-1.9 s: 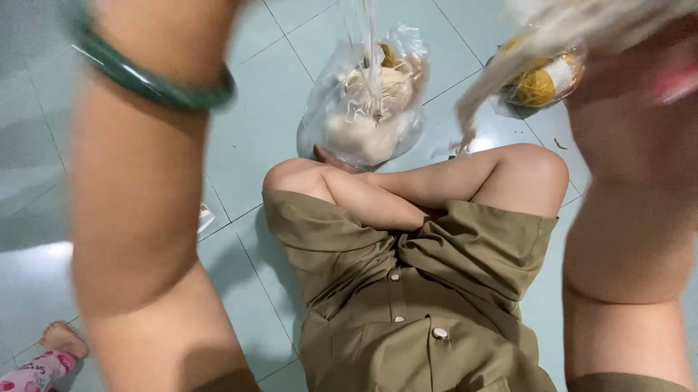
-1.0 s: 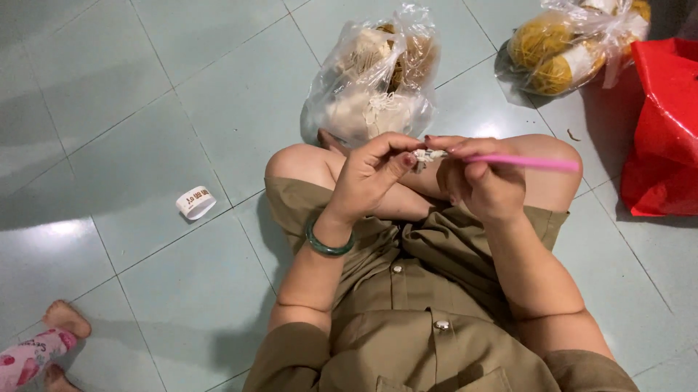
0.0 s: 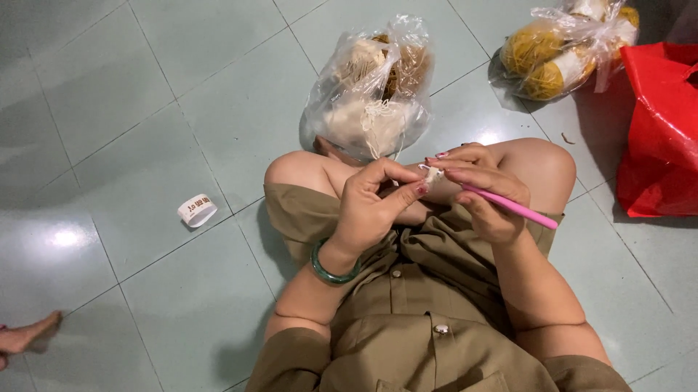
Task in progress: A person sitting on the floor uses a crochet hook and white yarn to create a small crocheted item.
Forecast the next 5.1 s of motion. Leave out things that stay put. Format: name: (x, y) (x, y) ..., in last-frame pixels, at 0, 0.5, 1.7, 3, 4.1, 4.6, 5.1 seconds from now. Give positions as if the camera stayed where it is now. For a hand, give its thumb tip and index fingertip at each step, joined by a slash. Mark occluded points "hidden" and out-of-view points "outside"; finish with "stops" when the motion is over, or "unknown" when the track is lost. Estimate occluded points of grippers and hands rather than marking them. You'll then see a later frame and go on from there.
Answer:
pink crochet hook: (496, 199) (491, 179) (488, 207) (507, 194) (504, 175) (499, 175) (494, 190)
white yarn crochet piece: (431, 176) (405, 195) (424, 180) (437, 182) (425, 187) stops
left hand: (432, 186)/(423, 178) (401, 175)/(393, 164) (427, 186)/(430, 155) (435, 191)/(430, 157) (417, 190)/(422, 163) (439, 188)/(435, 157) (432, 188)/(435, 150)
right hand: (457, 198)/(442, 175) (456, 183)/(443, 162) (444, 205)/(435, 188) (490, 202)/(470, 192) (502, 171)/(475, 176) (499, 173)/(476, 170) (488, 191)/(465, 185)

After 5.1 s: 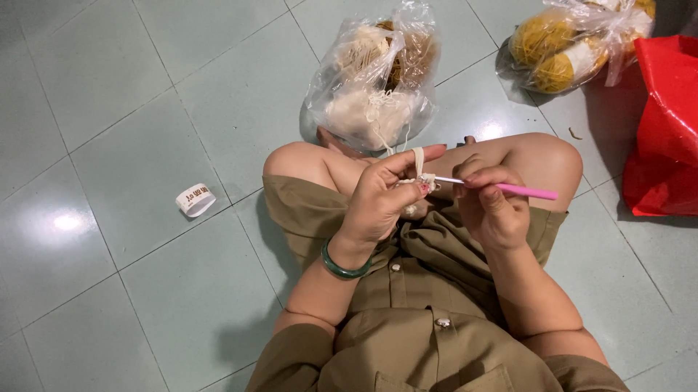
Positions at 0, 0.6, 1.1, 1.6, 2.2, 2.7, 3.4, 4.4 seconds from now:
pink crochet hook: (497, 187) (512, 205) (514, 184) (498, 168) (485, 192) (498, 176) (502, 177) (512, 155)
white yarn crochet piece: (423, 183) (424, 188) (423, 190) (433, 174) (438, 183) (442, 180) (437, 187) (429, 179)
left hand: (434, 185)/(437, 146) (428, 194)/(443, 154) (422, 194)/(444, 163) (443, 182)/(445, 147) (440, 186)/(444, 150) (440, 187)/(436, 143) (437, 195)/(437, 162) (438, 186)/(442, 164)
right hand: (491, 189)/(467, 182) (491, 218)/(468, 203) (506, 187)/(479, 183) (504, 169)/(485, 161) (467, 194)/(454, 177) (489, 184)/(468, 173) (493, 183)/(476, 175) (510, 157)/(490, 154)

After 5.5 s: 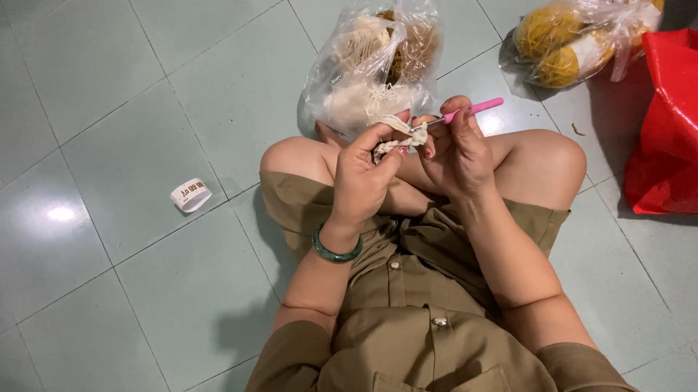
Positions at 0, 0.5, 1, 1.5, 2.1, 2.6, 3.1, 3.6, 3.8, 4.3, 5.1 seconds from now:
pink crochet hook: (458, 114) (459, 115) (473, 123) (478, 140) (476, 138) (473, 138) (480, 138) (477, 142) (477, 146) (475, 145) (482, 145)
white yarn crochet piece: (404, 142) (403, 141) (401, 139) (403, 149) (406, 154) (405, 154) (416, 155) (413, 158) (411, 161) (416, 168) (415, 165)
left hand: (403, 152)/(407, 115) (409, 153)/(407, 114) (402, 149)/(396, 103) (412, 150)/(406, 110) (413, 159)/(408, 110) (416, 159)/(416, 120) (395, 161)/(414, 133) (415, 165)/(414, 124) (416, 168)/(414, 125) (417, 173)/(419, 135) (416, 174)/(419, 140)
right hand: (468, 111)/(450, 109) (470, 112)/(453, 109) (471, 121)/(455, 118) (468, 144)/(450, 136) (476, 138)/(457, 133) (473, 138)/(455, 134) (484, 138)/(463, 134) (482, 142)/(462, 138) (484, 147)/(464, 142) (493, 144)/(472, 140) (496, 145)/(475, 141)

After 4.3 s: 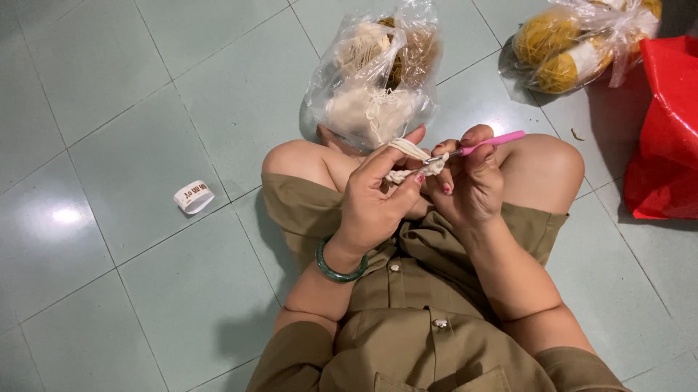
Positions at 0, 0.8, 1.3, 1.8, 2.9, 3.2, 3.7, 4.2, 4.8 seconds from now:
pink crochet hook: (476, 148) (482, 148) (482, 147) (483, 146) (482, 143) (480, 143) (483, 146) (501, 160) (489, 139)
left hand: (418, 176)/(420, 138) (417, 176)/(421, 143) (416, 172)/(420, 127) (420, 175)/(424, 140) (418, 176)/(421, 135) (417, 174)/(421, 143) (409, 166)/(414, 137) (409, 166)/(414, 140) (407, 161)/(416, 145)
right hand: (494, 147)/(473, 144) (497, 149)/(475, 145) (495, 150)/(473, 146) (495, 148)/(473, 144) (497, 145)/(470, 143) (496, 143)/(467, 143) (494, 146)/(467, 147) (489, 165)/(470, 159) (492, 141)/(469, 139)

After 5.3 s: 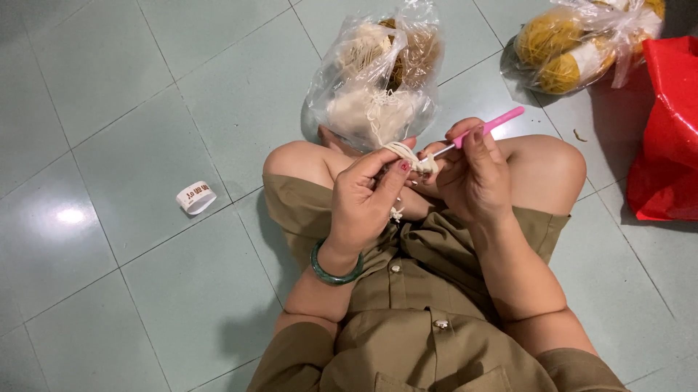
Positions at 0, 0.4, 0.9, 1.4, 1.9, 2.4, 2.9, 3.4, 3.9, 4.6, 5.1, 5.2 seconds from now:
pink crochet hook: (473, 134) (502, 155) (511, 163) (508, 160) (493, 138) (490, 137) (485, 138) (468, 137) (484, 137) (476, 131) (453, 144) (455, 145)
white yarn crochet piece: (422, 167) (420, 172) (420, 172) (419, 172) (425, 168) (426, 168) (425, 167) (427, 163) (425, 170) (433, 177) (431, 161) (431, 160)
left hand: (408, 161)/(415, 140) (412, 170)/(424, 150) (410, 174)/(423, 161) (413, 170)/(421, 164) (414, 166)/(420, 168) (418, 164)/(421, 164) (420, 160)/(423, 162) (414, 150)/(420, 162) (420, 157)/(423, 163) (425, 162)/(431, 166) (416, 160)/(427, 146) (418, 162)/(428, 143)
right hand: (483, 133)/(457, 134) (501, 161)/(475, 158) (497, 176)/(476, 165) (487, 171)/(469, 162) (494, 144)/(473, 142) (492, 141)/(470, 139) (487, 145)/(465, 142) (477, 137)/(453, 137) (478, 142)/(458, 143) (478, 139)/(456, 144) (467, 133)/(442, 138) (470, 136)/(448, 141)

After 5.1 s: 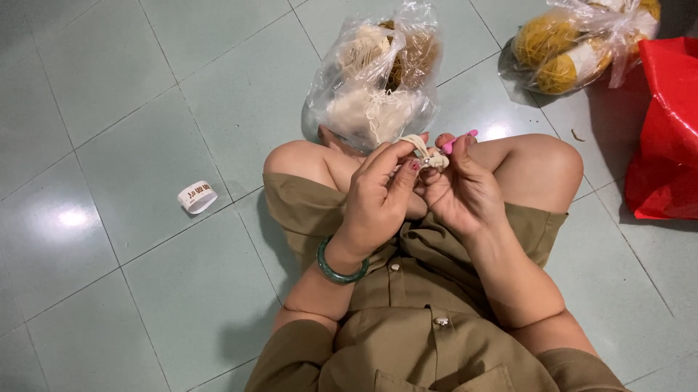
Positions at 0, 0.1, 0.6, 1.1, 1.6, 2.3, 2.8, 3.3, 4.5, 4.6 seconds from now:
pink crochet hook: (453, 145) (454, 145) (502, 155) (479, 195) (480, 231) (519, 176) (514, 159) (522, 156) (511, 197) (514, 190)
white yarn crochet piece: (431, 161) (430, 160) (421, 175) (406, 171) (427, 174) (426, 171) (426, 167) (432, 171) (439, 185) (439, 189)
left hand: (416, 160)/(426, 146) (417, 162)/(428, 143) (409, 175)/(424, 158) (412, 169)/(416, 146) (428, 178)/(423, 147) (430, 180)/(431, 148) (414, 170)/(428, 159) (414, 170)/(430, 163) (432, 197)/(431, 200) (430, 197)/(431, 203)
right hand: (466, 133)/(441, 139) (470, 136)/(447, 141) (469, 166)/(459, 164) (433, 183)/(435, 173) (437, 213)/(441, 194) (501, 190)/(483, 171) (505, 169)/(481, 157) (514, 165)/(484, 158) (485, 210)/(474, 192) (489, 205)/(477, 188)

